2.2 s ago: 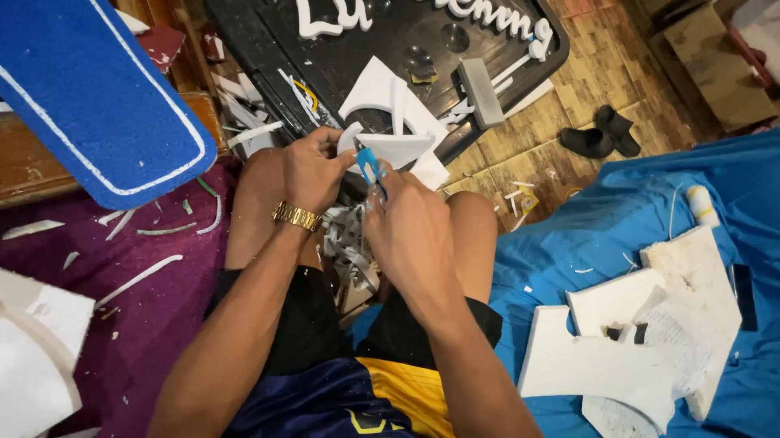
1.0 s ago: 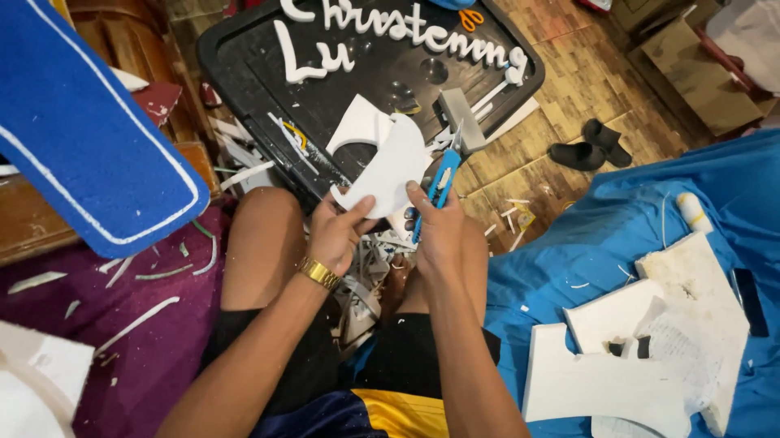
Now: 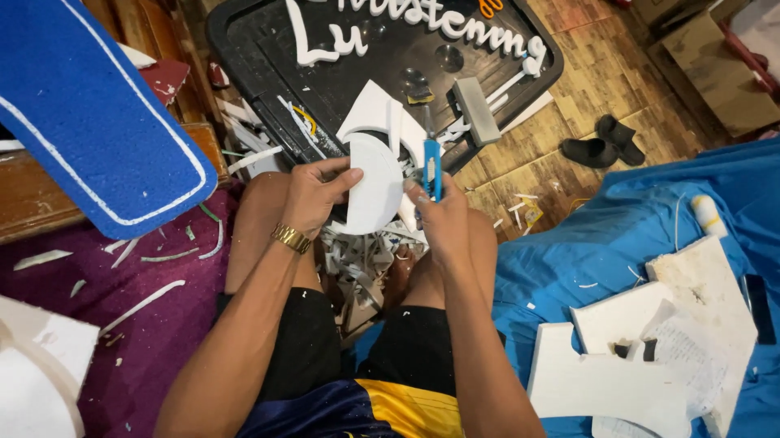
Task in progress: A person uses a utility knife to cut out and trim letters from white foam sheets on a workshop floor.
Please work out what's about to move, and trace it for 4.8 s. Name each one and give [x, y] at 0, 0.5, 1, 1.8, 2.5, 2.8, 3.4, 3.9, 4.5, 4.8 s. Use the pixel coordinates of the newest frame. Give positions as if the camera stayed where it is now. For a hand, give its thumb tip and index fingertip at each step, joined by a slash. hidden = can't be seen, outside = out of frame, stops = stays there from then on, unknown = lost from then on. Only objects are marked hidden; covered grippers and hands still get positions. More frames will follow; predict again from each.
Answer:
blue utility knife: [431, 163] [404, 197] [390, 170] [379, 162] [377, 159] [383, 161] [387, 165] [386, 169] stops
right hand: [407, 183]/[417, 183] [396, 217]/[408, 186] [414, 193]/[401, 175] [422, 168]/[402, 167] [418, 167]/[403, 167] [419, 170]/[404, 164] [416, 177]/[406, 169] [406, 185]/[407, 185] [397, 186]/[400, 191] [392, 193]/[396, 190]

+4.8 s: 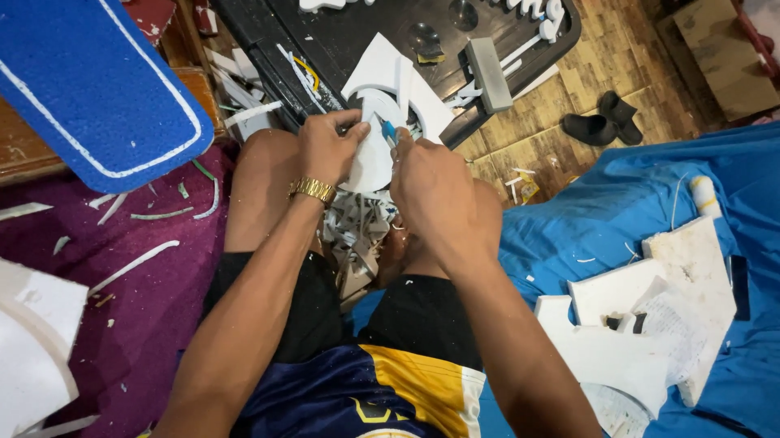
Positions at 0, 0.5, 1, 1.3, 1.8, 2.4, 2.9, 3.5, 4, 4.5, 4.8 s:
blue utility knife: [390, 133] [385, 142] [384, 130] [377, 137] [377, 138] [375, 144] [373, 151] [376, 157] [373, 154] [375, 153] [370, 148]
white foam letter D: [374, 142] [377, 134] [383, 122] [376, 121] [377, 123] [375, 120] [374, 116] [377, 107] [377, 106] [372, 90] [373, 92]
right hand: [402, 156]/[404, 154] [395, 167]/[397, 155] [391, 159]/[395, 133] [384, 167]/[387, 139] [385, 168]/[387, 142] [380, 172]/[385, 145] [379, 183]/[382, 152] [383, 191]/[385, 157] [380, 183]/[383, 154] [381, 189]/[385, 153] [377, 179]/[381, 152]

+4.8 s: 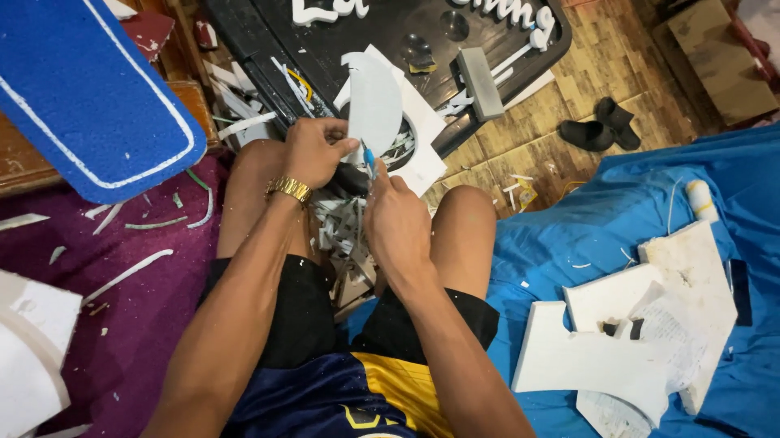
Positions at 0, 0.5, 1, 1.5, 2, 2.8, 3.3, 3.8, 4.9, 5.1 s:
blue utility knife: [369, 159] [370, 168] [371, 170] [377, 177] [451, 146] [435, 137] [438, 138] [458, 137] [467, 114] [491, 131]
white foam letter D: [373, 105] [374, 105] [375, 107] [376, 106] [383, 121] [391, 130] [397, 136] [387, 132] [398, 133] [375, 112]
half-moon white foam offcut: hidden hidden hidden hidden hidden [396, 129] [401, 135] [394, 131] [428, 129] [426, 135]
left hand: [354, 144]/[349, 130] [353, 143]/[348, 130] [352, 142]/[346, 128] [352, 141]/[348, 126] [373, 157]/[365, 143] [381, 159]/[376, 142] [386, 168]/[380, 147] [378, 162]/[372, 144] [382, 162]/[384, 143] [369, 141]/[361, 125]
right hand: [376, 189]/[380, 163] [376, 194]/[378, 170] [381, 199]/[379, 176] [385, 207]/[388, 195] [429, 161]/[437, 166] [400, 150]/[419, 150] [403, 150]/[425, 153] [437, 137]/[443, 152] [448, 135]/[453, 133] [467, 142]/[469, 148]

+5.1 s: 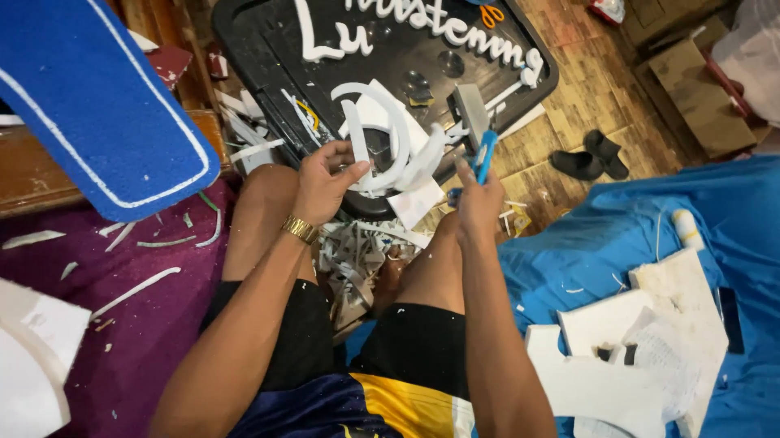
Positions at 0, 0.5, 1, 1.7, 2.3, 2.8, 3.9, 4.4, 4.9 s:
blue utility knife: [485, 155] [427, 159] [433, 157] [393, 177] [442, 143] [453, 147] [461, 158] [390, 186] [380, 168]
white foam letter D: [374, 137] [370, 141] [376, 143] [339, 172] [388, 120] [394, 126] [400, 127] [383, 117] [385, 121]
left hand: [369, 165]/[360, 150] [365, 164]/[357, 151] [367, 169]/[359, 154] [345, 144]/[344, 147] [375, 170]/[376, 166] [376, 172]/[375, 173] [376, 174]/[375, 175] [352, 161]/[342, 153] [346, 162]/[340, 154]
right hand: [463, 165]/[464, 171] [400, 173]/[409, 164] [402, 170]/[414, 162] [366, 192]/[374, 187] [412, 153]/[425, 149] [423, 157]/[434, 149] [430, 157]/[439, 158] [388, 200]/[392, 185] [383, 182]/[389, 161]

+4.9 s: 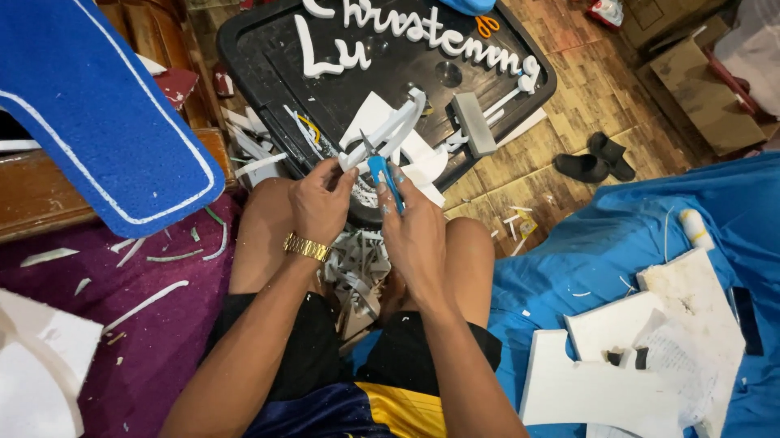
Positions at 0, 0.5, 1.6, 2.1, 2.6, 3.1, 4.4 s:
blue utility knife: [381, 175] [378, 184] [381, 175] [376, 174] [373, 177] [370, 190] [458, 184]
left hand: [349, 171]/[344, 163] [348, 169]/[341, 160] [348, 172]/[341, 161] [346, 174]/[340, 162] [346, 174]/[340, 162] [347, 173]/[338, 161] [372, 178]/[361, 170]
right hand: [384, 189]/[390, 169] [383, 198]/[388, 182] [383, 188]/[390, 169] [380, 187]/[387, 169] [378, 194]/[383, 174] [375, 205]/[375, 187] [450, 185]/[452, 187]

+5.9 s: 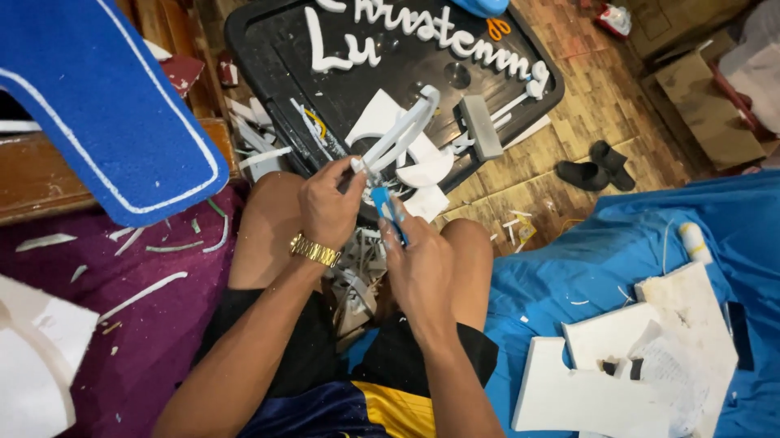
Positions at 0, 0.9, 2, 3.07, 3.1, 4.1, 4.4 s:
blue utility knife: [385, 207] [385, 199] [380, 194] [459, 164] [473, 163] [448, 185] [462, 194]
white foam letter D: [401, 131] [404, 131] [402, 132] [393, 127] [389, 125] [398, 156] [389, 151]
left hand: [362, 171]/[357, 158] [363, 172]/[358, 155] [357, 175]/[347, 142] [359, 172]/[345, 152] [360, 171]/[345, 155] [375, 171]/[371, 160] [370, 182]/[366, 172]
right hand: [381, 225]/[387, 197] [383, 219]/[391, 191] [382, 221]/[387, 189] [442, 189]/[460, 171] [451, 184]/[473, 166] [413, 190]/[430, 186] [447, 190]/[445, 192]

